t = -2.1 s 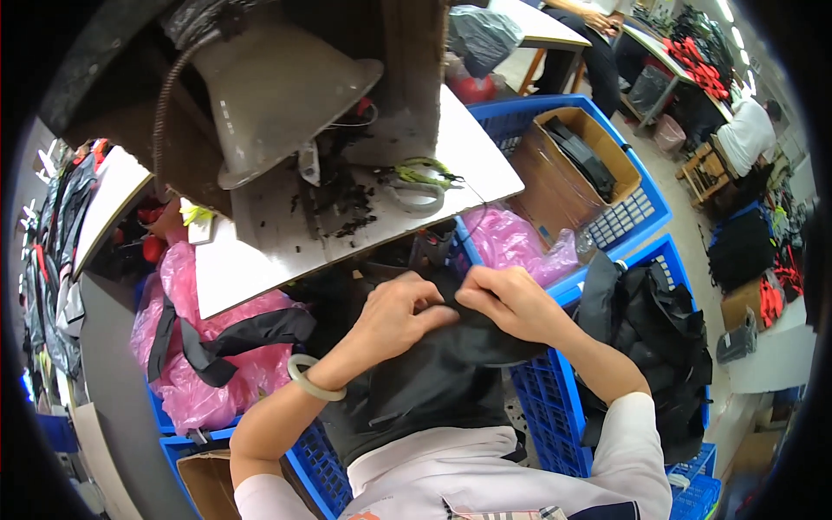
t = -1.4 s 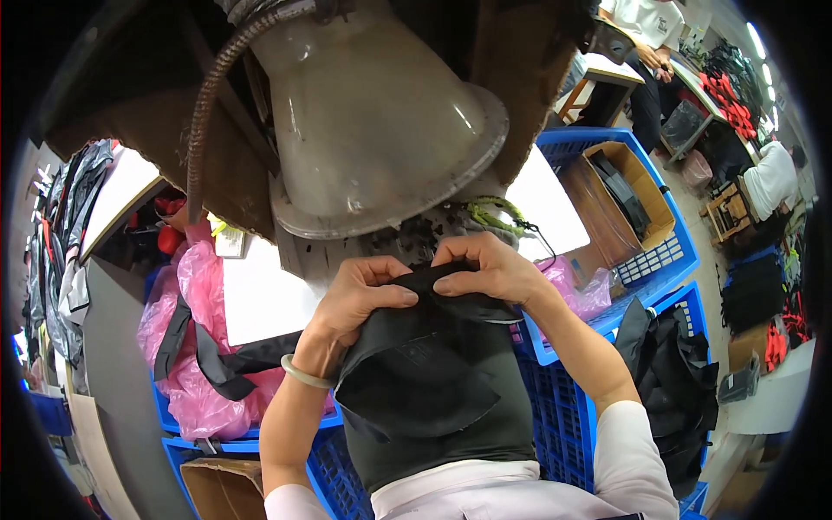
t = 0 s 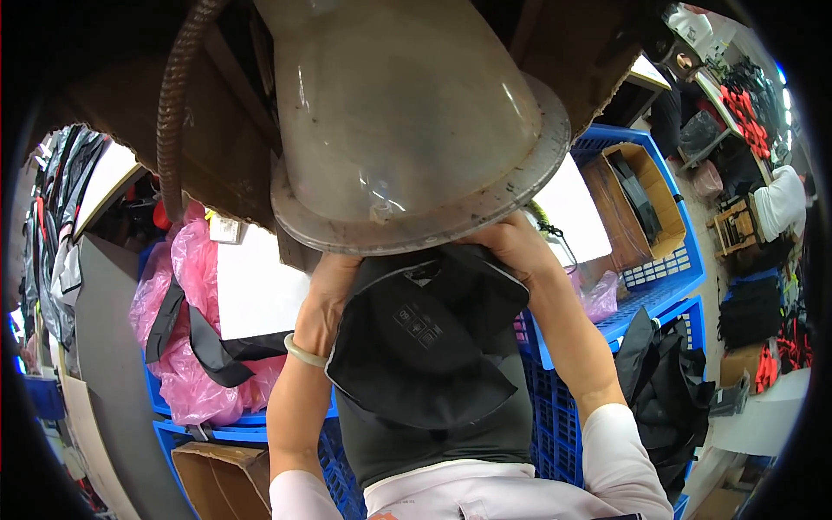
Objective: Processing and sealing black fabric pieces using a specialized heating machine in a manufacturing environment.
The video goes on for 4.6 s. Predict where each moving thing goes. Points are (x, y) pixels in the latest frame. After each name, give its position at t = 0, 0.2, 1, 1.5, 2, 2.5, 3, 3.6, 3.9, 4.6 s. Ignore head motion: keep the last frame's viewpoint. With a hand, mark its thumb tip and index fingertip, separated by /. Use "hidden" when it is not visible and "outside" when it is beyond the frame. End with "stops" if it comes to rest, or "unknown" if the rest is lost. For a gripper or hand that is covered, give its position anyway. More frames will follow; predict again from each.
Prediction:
black fabric piece: (422, 335) (421, 337) (566, 355) (645, 409) hidden hidden hidden hidden hidden hidden
black fabric piece: (256, 347) (256, 347) (256, 347) (256, 347) (514, 379) (436, 347) (424, 321) (424, 316) (419, 308) (432, 326)
left hand: (394, 241)/(392, 212) (391, 236)/(389, 210) (558, 305)/(565, 306) (650, 452)/(646, 446) (481, 371)/(476, 357) (442, 343)/(440, 326) (412, 260)/(409, 234) (400, 251)/(393, 227) (396, 240)/(393, 219) (430, 293)/(429, 278)
right hand: (446, 231)/(430, 221) (443, 227)/(432, 224) (641, 423)/(676, 370) (736, 346)/(750, 320) (497, 375)/(504, 362) (468, 334)/(469, 316) (446, 243)/(427, 228) (449, 234)/(426, 214) (444, 224)/(424, 211) (464, 279)/(456, 272)

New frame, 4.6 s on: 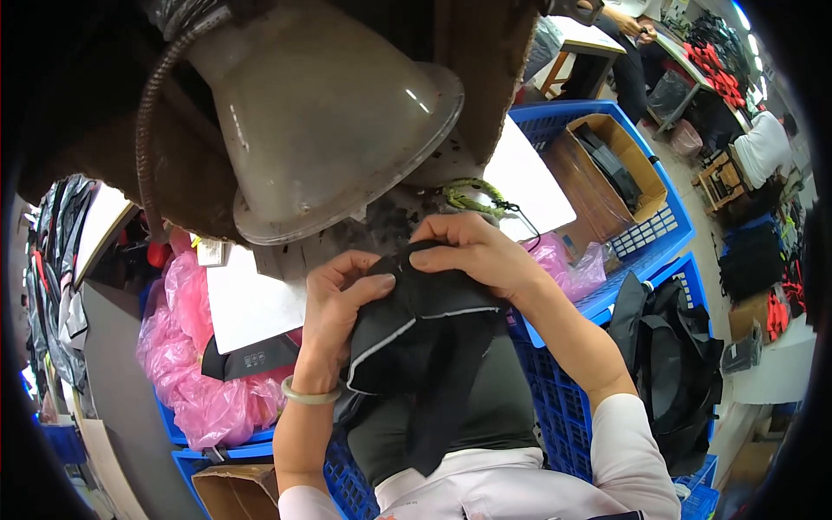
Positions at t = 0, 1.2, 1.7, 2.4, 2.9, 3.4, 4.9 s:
black fabric piece: (416, 318) (437, 376) (510, 307) (760, 439) hidden hidden hidden
black fabric piece: hidden hidden hidden (557, 425) (466, 397) (400, 323) (388, 352)
black fabric piece: hidden hidden hidden hidden (521, 404) (459, 391) (607, 337)
left hand: (390, 280)/(389, 267) (438, 343)/(438, 330) (431, 364)/(439, 330) (589, 380)/(570, 375) (454, 343)/(451, 330) (387, 293)/(387, 278) (370, 283)/(375, 281)
right hand: (418, 262)/(412, 258) (525, 365)/(534, 322) (516, 298)/(503, 285) (771, 356)/(779, 342) (469, 350)/(473, 332) (412, 275)/(409, 269) (674, 271)/(671, 238)

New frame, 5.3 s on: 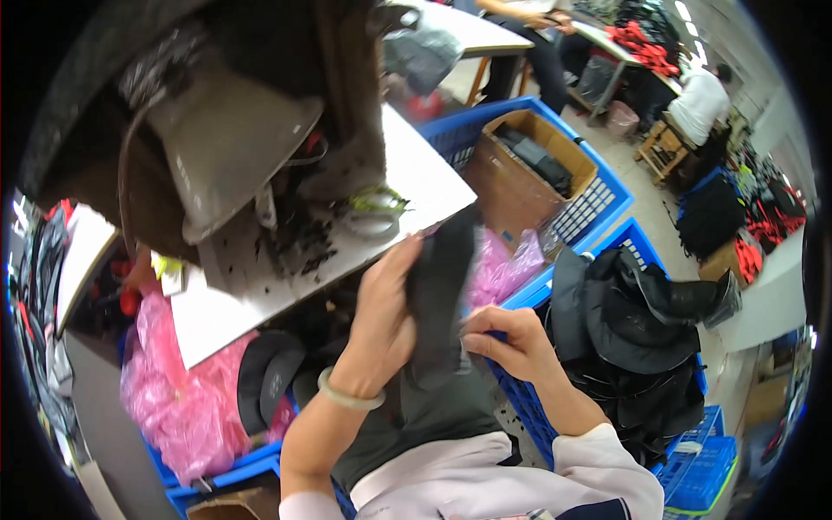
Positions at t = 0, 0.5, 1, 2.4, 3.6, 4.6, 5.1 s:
black fabric piece: (439, 299) (564, 251) hidden hidden hidden hidden hidden
black fabric piece with white print: (266, 377) (421, 348) (412, 368) (359, 331) (596, 268) hidden hidden
black fabric piece: hidden hidden hidden hidden (331, 336) (422, 397) (428, 354)
left hand: (403, 243)/(429, 249) (539, 395)/(550, 374) (377, 350)/(374, 334) (281, 251)/(276, 230) (316, 278)/(328, 281) (437, 364)/(434, 371) (394, 317)/(400, 313)
right hand: (480, 349)/(481, 323) (618, 208)/(618, 207) (389, 335)/(400, 326) (297, 230)/(287, 226) (678, 253)/(678, 224) (440, 344)/(438, 328) (398, 296)/(409, 289)

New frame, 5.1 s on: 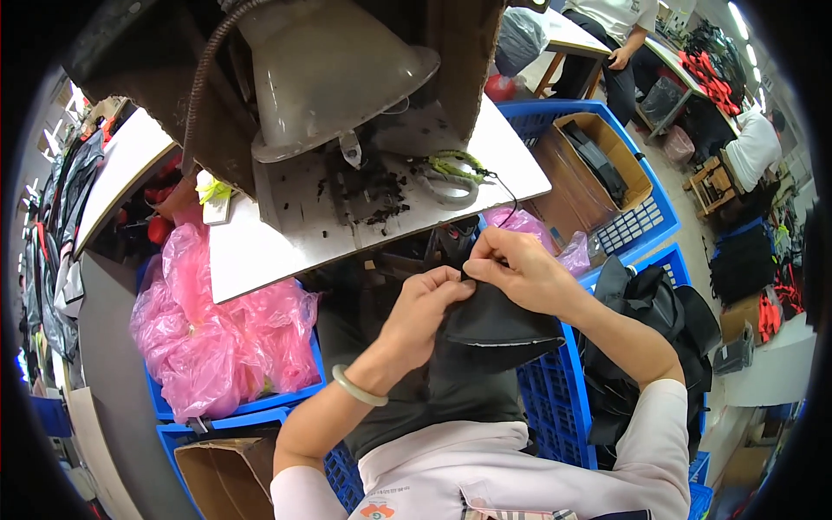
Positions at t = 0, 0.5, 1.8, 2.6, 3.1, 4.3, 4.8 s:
black fabric piece: (494, 328) (415, 286) (378, 231) (606, 301) (606, 301) hidden hidden
black fabric piece with white print: hidden hidden hidden (454, 327) (418, 376) (406, 301) (407, 303)
scissors with green and grey wrapped handles: (446, 178) (446, 178) (446, 178) (446, 178) (446, 178) (434, 170) (439, 264)
left hand: (466, 284)/(471, 281) (404, 251)/(404, 250) (342, 186)/(337, 170) (506, 423)/(510, 413) (500, 415)/(508, 412) (376, 237)/(377, 229) (378, 237)/(381, 225)
right hand: (476, 263)/(487, 259) (423, 251)/(427, 241) (391, 152)/(380, 151) (478, 294)/(476, 288) (404, 321)/(418, 294) (455, 181)/(450, 163) (429, 298)/(446, 266)

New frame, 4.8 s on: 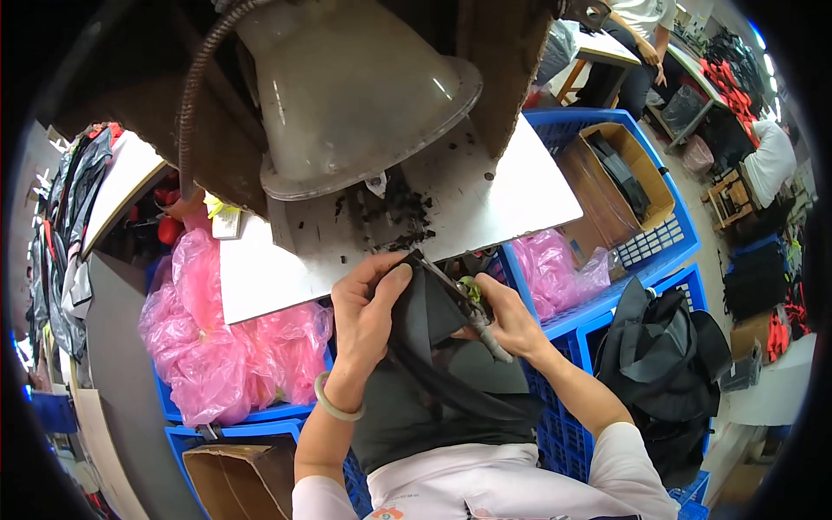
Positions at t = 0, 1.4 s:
black fabric piece with white print: (429, 331) (724, 354)
scissors with green and grey wrapped handles: (468, 304) (550, 225)
left hand: (404, 272)/(407, 258) (558, 333)/(567, 303)
right hand: (454, 333)/(472, 297) (700, 359)/(711, 350)

